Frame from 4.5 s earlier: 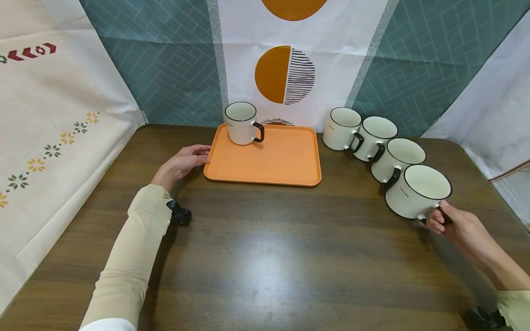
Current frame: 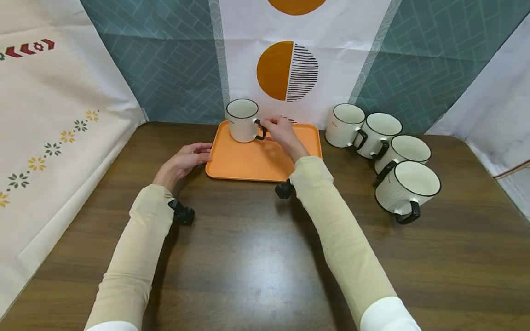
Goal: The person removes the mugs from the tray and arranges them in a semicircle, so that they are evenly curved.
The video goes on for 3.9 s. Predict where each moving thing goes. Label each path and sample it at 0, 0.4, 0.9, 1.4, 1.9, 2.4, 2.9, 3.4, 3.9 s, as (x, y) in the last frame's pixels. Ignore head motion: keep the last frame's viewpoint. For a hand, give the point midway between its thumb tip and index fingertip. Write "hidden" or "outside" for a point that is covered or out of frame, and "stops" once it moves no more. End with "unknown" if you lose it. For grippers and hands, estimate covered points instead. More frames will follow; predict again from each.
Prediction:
white mug with black rim and handle: (243, 120) (248, 125) (251, 129) (256, 133) (269, 126) (290, 132) (317, 156) (340, 172) (352, 184)
right hand: (259, 121) (255, 132) (256, 136) (265, 136) (280, 135) (304, 147) (333, 172) (356, 187) (371, 203)

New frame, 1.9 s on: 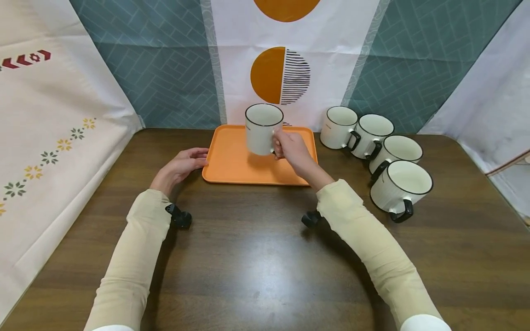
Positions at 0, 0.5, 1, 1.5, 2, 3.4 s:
white mug with black rim and handle: (263, 129) (284, 134) (311, 157) (334, 172) (346, 184) hidden
right hand: (274, 138) (297, 149) (326, 172) (350, 187) (364, 202) unknown

